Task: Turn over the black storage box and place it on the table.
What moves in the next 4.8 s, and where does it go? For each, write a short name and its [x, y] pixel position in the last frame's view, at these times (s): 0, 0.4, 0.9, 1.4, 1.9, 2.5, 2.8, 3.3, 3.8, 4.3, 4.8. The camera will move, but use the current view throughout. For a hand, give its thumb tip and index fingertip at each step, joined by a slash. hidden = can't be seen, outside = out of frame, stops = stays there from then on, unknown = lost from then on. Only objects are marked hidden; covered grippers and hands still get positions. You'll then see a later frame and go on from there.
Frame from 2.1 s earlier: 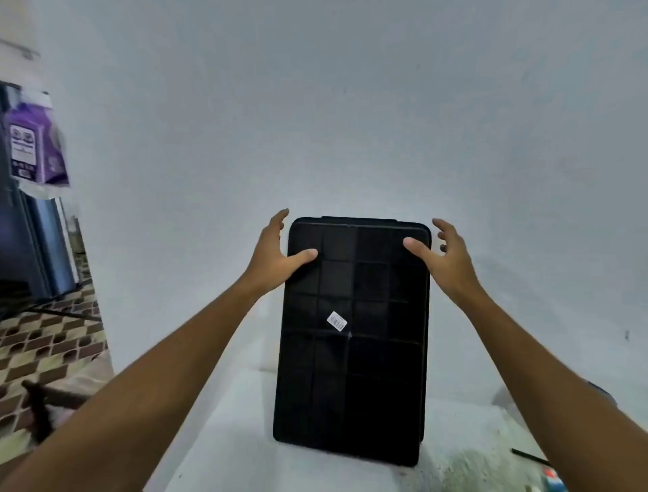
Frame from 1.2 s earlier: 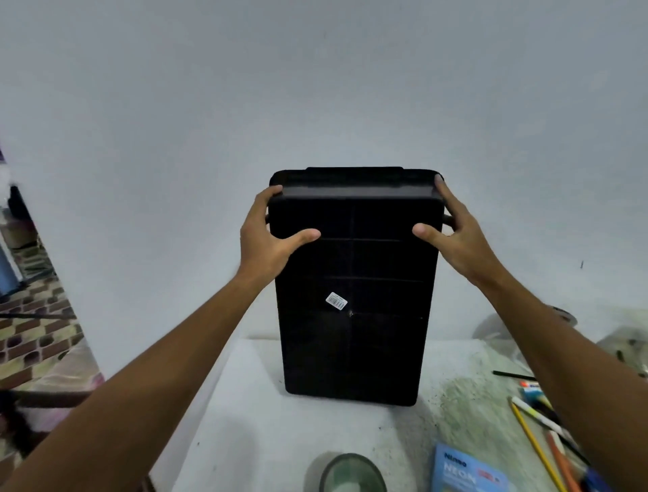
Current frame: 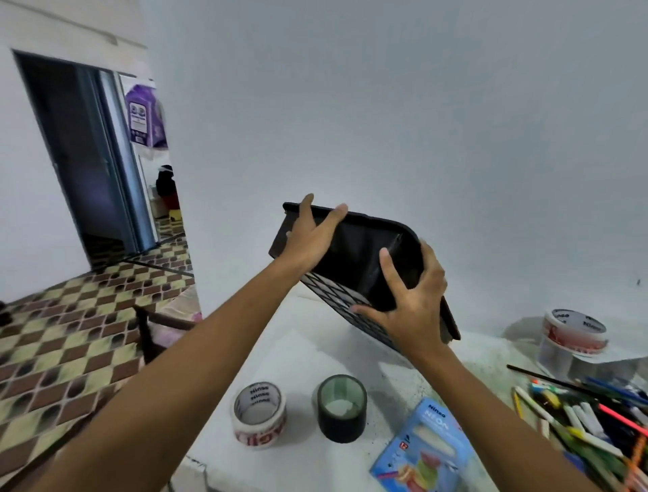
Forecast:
black storage box: [359, 272] [346, 305] [335, 315] [337, 320] [375, 321] [376, 332] [372, 330] [375, 332] [378, 328] stops
white tape roll with red print: [258, 413] [258, 413] [258, 413] [258, 413] [258, 413] [258, 413] [258, 413] [258, 413] [258, 413] [260, 411] [268, 392]
black tape roll: [341, 408] [341, 408] [341, 408] [341, 408] [341, 408] [341, 408] [341, 408] [341, 408] [341, 408] [340, 407] [331, 395]
left hand: [341, 202]/[312, 193] [323, 240]/[285, 226] [273, 280]/[269, 259] [265, 289]/[264, 260] [303, 296]/[309, 271] [312, 300]/[308, 287] [321, 313]/[318, 293] [314, 332]/[306, 320] [318, 330]/[305, 306] [276, 418]/[289, 370] [265, 429]/[289, 358]
right hand: [351, 298]/[384, 245] [312, 343]/[326, 287] [409, 302]/[416, 286] [403, 330]/[410, 312] [445, 335]/[463, 312] [440, 329]/[469, 317] [413, 340]/[431, 316] [405, 366]/[431, 333] [408, 362]/[433, 330] [336, 432]/[318, 369] [326, 429]/[305, 362]

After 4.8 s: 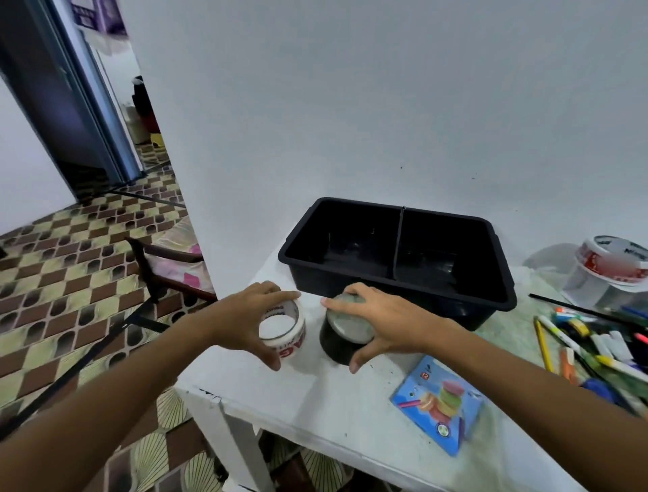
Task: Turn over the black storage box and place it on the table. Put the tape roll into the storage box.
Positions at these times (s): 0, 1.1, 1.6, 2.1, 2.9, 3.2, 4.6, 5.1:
white tape roll with red print: [280, 328] [339, 229] [343, 237] [342, 236] [338, 231] stops
black tape roll: [348, 329] [368, 232] [370, 237] [368, 234] [374, 232] stops
left hand: [281, 366]/[301, 292] [338, 247]/[352, 205] [337, 255]/[353, 217] [340, 253]/[354, 216] [546, 264]/[572, 239] outside outside outside
right hand: [348, 365]/[321, 297] [353, 249]/[369, 207] [357, 254]/[374, 221] [357, 253]/[372, 217] [617, 280]/[643, 261] outside outside outside

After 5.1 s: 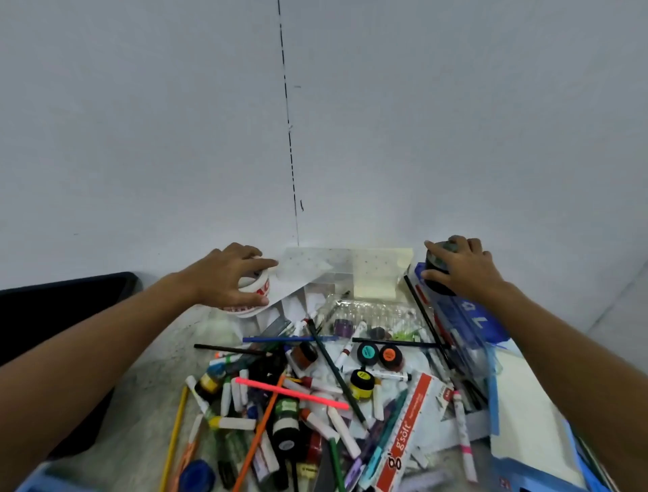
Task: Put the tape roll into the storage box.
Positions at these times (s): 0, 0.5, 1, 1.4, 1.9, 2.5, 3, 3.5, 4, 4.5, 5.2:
white tape roll with red print: [248, 290] [178, 279] outside outside outside outside outside outside outside stops
black tape roll: [442, 267] [342, 234] [88, 268] outside outside outside outside outside outside stops
left hand: [268, 299]/[276, 260] [201, 293]/[215, 239] outside outside outside outside outside outside outside outside [299, 432]/[312, 364]
right hand: [422, 271]/[428, 241] [320, 247]/[320, 205] [36, 290]/[61, 232] outside outside outside outside outside outside outside [391, 417]/[400, 361]

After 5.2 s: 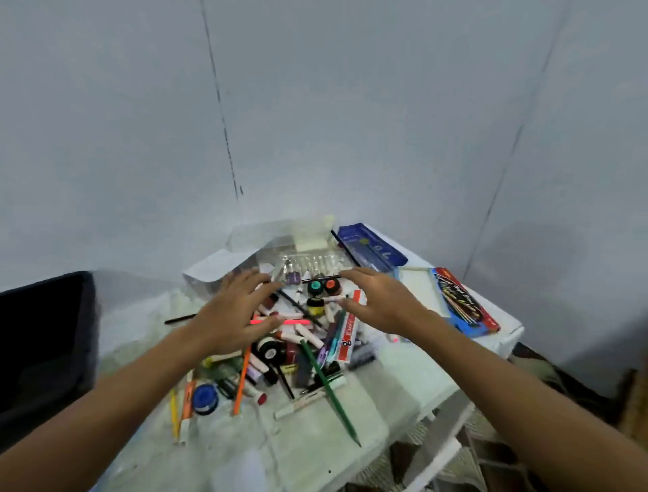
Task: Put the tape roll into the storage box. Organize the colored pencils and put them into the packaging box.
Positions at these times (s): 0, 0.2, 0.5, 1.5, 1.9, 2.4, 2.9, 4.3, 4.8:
blue and white pencil packaging tray: [423, 294] [423, 294] [423, 294] [430, 285] [427, 277] [381, 300] [335, 355] [334, 376] [351, 429]
green colored pencil: [331, 394] [331, 394] [331, 394] [331, 394] [331, 394] [331, 394] [331, 394] [245, 381] [242, 393]
left hand: [284, 314]/[281, 287] [356, 305]/[352, 278] [399, 301]/[403, 272] [394, 299]/[397, 272] [405, 296]/[429, 243] [367, 330]/[347, 273] [347, 391]/[304, 332] [232, 415]/[223, 409] [242, 420]/[226, 406]
right hand: [339, 297]/[338, 268] [403, 295]/[405, 271] [434, 314]/[446, 288] [412, 328]/[432, 303] [443, 324]/[440, 284] [418, 316]/[393, 275] [363, 389]/[318, 323] [389, 409]/[329, 338] [398, 453]/[349, 389]

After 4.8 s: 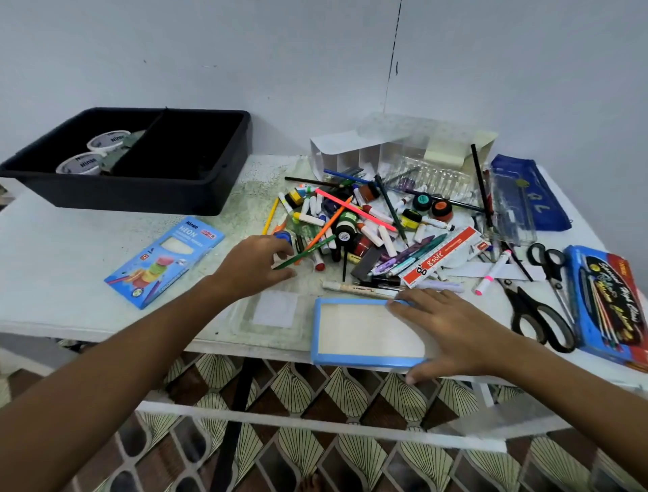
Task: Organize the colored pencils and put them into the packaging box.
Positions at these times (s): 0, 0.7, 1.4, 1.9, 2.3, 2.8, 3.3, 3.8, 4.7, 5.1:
blue and white pencil packaging tray: [373, 333] [381, 325] [382, 303] [382, 321] [386, 326] stops
green colored pencil: [304, 253] [289, 262] [289, 262] [289, 262] [289, 262] [289, 262] [271, 269] [399, 196] [408, 181] [410, 198]
neon pink colored pencil: [355, 209] [355, 209] [355, 209] [355, 209] [355, 209] [355, 209] [355, 209] [351, 198] [374, 191] [395, 209]
orange colored pencil: [326, 227] [326, 227] [326, 227] [326, 227] [326, 227] [326, 227] [326, 227] [326, 227] [318, 211] [333, 195]
red and white g'soft box: [440, 257] [440, 257] [446, 256] [451, 283] [443, 283] stops
left hand: [295, 271]/[289, 255] [355, 352]/[354, 302] [358, 327]/[353, 287] [354, 349]/[355, 302] [354, 354]/[354, 304] [346, 323]/[340, 285] [259, 235]/[263, 238] [317, 200]/[324, 189] [331, 217]/[323, 215] [324, 217]/[322, 222]
right hand: [400, 376]/[394, 306] [403, 366]/[406, 309] [408, 338]/[398, 279] [407, 339]/[394, 289] [411, 313]/[400, 289] [394, 283]/[388, 271] [306, 265]/[295, 260] [400, 204]/[399, 194] [398, 174]/[384, 173] [393, 195]/[383, 192]

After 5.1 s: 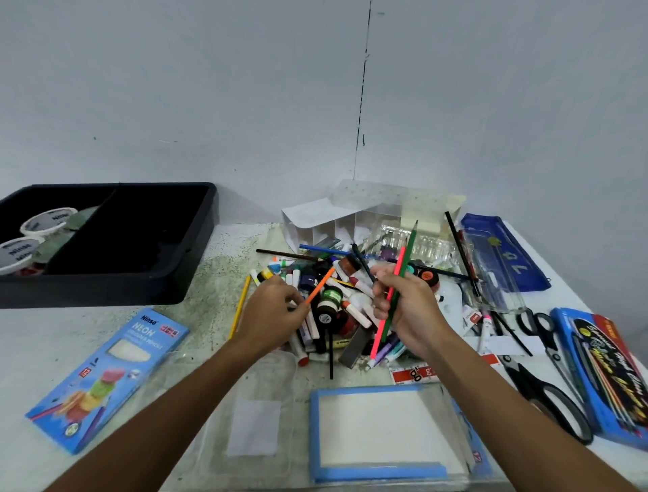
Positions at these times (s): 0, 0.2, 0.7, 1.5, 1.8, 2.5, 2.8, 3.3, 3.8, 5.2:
green colored pencil: [399, 282] [383, 289] [499, 293] [560, 307] [557, 284] [526, 261] [470, 274] [461, 265] [403, 301] [373, 409]
neon pink colored pencil: [388, 303] [373, 306] [473, 306] [523, 320] [515, 295] [482, 271] [452, 269] [440, 258] [390, 290] [372, 392]
orange colored pencil: [316, 289] [344, 282] [460, 307] [524, 316] [525, 291] [493, 272] [461, 272] [452, 261] [390, 301] [375, 397]
black colored pencil: [462, 254] [462, 254] [462, 254] [469, 241] [516, 245] [477, 261] [453, 258] [438, 248] [376, 294] [378, 381]
left hand: [304, 301]/[302, 306] [331, 296]/[325, 304] [381, 283]/[379, 277] [461, 251]/[468, 246] [506, 255]/[513, 242] [418, 249]/[452, 266] [391, 257]/[427, 268] [432, 313]/[424, 314] [376, 352]/[376, 375] [321, 486]/[332, 426]
right hand: [379, 276]/[368, 273] [357, 272]/[349, 275] [482, 270]/[465, 269] [538, 286]/[520, 283] [539, 262]/[526, 258] [486, 242]/[490, 234] [443, 255]/[441, 246] [422, 258]/[416, 247] [383, 273]/[384, 250] [365, 391]/[360, 399]

